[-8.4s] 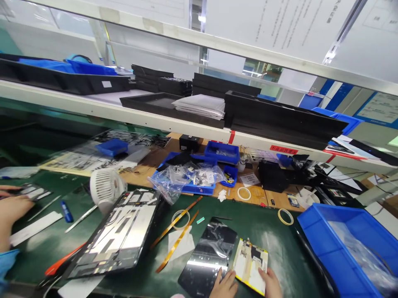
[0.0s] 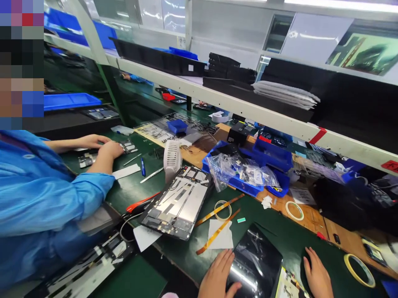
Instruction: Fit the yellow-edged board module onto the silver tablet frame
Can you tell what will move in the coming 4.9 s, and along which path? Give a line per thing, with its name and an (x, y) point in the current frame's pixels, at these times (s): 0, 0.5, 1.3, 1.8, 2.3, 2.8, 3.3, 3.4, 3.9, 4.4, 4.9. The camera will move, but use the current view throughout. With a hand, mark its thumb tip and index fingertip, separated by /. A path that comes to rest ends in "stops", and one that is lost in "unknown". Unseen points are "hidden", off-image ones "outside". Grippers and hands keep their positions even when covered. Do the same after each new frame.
silver tablet frame with black screen: (256, 265) (256, 265) (256, 265) (256, 265) (256, 265) (256, 265) (256, 265) (256, 265) (256, 265) (259, 275) (265, 272)
silver tablet frame with flex cables: (180, 202) (180, 202) (179, 202) (182, 193) (184, 194) (185, 194) (183, 196) (183, 196) (180, 201) (181, 197) (181, 197)
left hand: (235, 286)/(235, 254) (239, 287)/(236, 257) (148, 209)/(152, 203) (165, 198)/(177, 200) (190, 173)/(192, 187) (187, 173)/(188, 189) (185, 179)/(188, 192) (188, 179)/(192, 189) (138, 252)/(157, 241) (205, 286)/(208, 280) (245, 273)/(241, 262)
right hand: (303, 260)/(301, 249) (313, 265)/(311, 263) (182, 221)/(190, 230) (193, 205)/(197, 215) (201, 202)/(206, 214) (201, 202)/(206, 214) (198, 206)/(204, 216) (197, 206)/(203, 217) (188, 222)/(194, 231) (276, 295)/outside outside

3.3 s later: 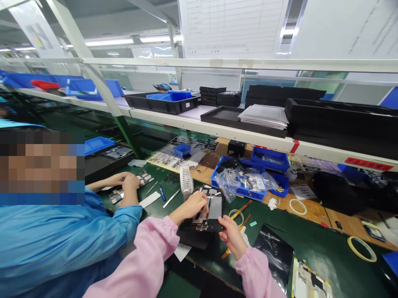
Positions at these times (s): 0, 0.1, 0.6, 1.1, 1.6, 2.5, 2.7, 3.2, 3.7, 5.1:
yellow-edged board module: (312, 283) (312, 283) (312, 283) (312, 283) (312, 283) (328, 291) (340, 295) (332, 283) (306, 255) (263, 228)
left hand: (205, 198)/(209, 208) (207, 198)/(211, 205) (190, 251)/(198, 245) (234, 273)/(236, 270) (263, 263)/(259, 256) (290, 297)/(289, 275) (279, 270)/(274, 255) (281, 272)/(282, 271) (290, 269)/(289, 270) (258, 220)/(254, 218)
right hand: (219, 216)/(224, 223) (218, 217)/(223, 224) (214, 230)/(218, 236) (287, 274)/(293, 277) (287, 279)/(288, 284) (335, 293)/(338, 296) outside (346, 287)/(340, 281) (321, 261)/(318, 256) (282, 257)/(277, 249)

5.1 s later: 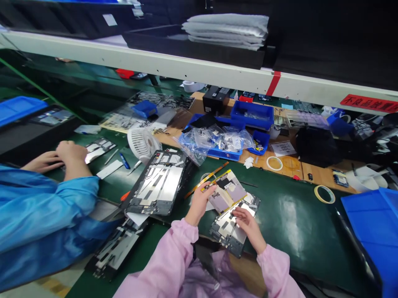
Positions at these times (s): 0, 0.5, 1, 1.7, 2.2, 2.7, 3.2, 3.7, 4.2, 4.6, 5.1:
yellow-edged board module: (225, 193) (212, 242) (212, 235) (209, 224) (212, 217) (211, 213) (210, 212) (216, 199) (221, 199) (226, 197) (226, 196)
left hand: (217, 187)/(215, 184) (214, 218)/(216, 217) (209, 251)/(209, 232) (213, 237)/(212, 229) (215, 227)/(213, 219) (213, 222)/(212, 214) (206, 214)/(207, 208) (216, 209)/(214, 200) (220, 205)/(217, 200) (225, 206)/(222, 197) (227, 207)/(225, 197)
right hand: (239, 218)/(238, 210) (222, 225)/(223, 217) (224, 224)/(229, 223) (223, 224)/(227, 225) (224, 220)/(230, 216) (228, 220)/(231, 212) (236, 218)/(238, 212) (238, 211)/(236, 211) (235, 216)/(231, 219) (234, 212)/(231, 218) (236, 210)/(234, 217)

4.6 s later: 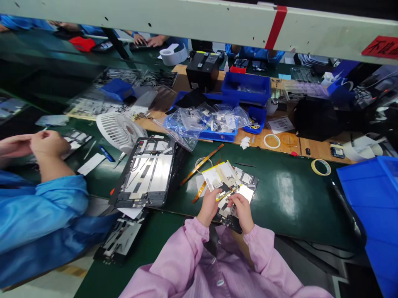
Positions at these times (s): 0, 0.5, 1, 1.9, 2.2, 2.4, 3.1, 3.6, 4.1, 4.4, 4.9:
left hand: (222, 189)/(218, 181) (224, 190)/(221, 181) (225, 191)/(223, 182) (226, 192)/(224, 187) (226, 192)/(224, 187) (226, 192)/(224, 186) (227, 194)/(224, 189) (224, 192)/(220, 185) (226, 193)/(222, 187) stops

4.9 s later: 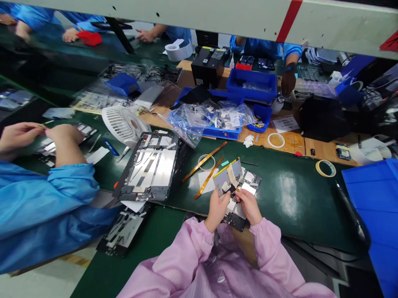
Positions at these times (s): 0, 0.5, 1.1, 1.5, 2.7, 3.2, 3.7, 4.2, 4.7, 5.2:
yellow-edged board module: (228, 178) (230, 179) (228, 180) (220, 191) (215, 198) (216, 199) (217, 198) (250, 172) (259, 175) (258, 177)
left hand: (230, 192)/(228, 185) (231, 193)/(229, 186) (231, 194)/(228, 188) (204, 184)/(220, 188) (218, 198)/(216, 198) (218, 199)/(217, 199) (219, 195)/(218, 194) (245, 170)/(243, 164) (239, 189)/(239, 186) (236, 191)/(237, 189)
right hand: (236, 191)/(238, 198) (236, 192)/(238, 199) (235, 193)/(236, 197) (234, 195)/(236, 198) (232, 198)/(232, 199) (233, 201)/(233, 200) (233, 199)/(234, 201) (251, 183)/(250, 177) (258, 183)/(260, 176) (258, 186)/(260, 178)

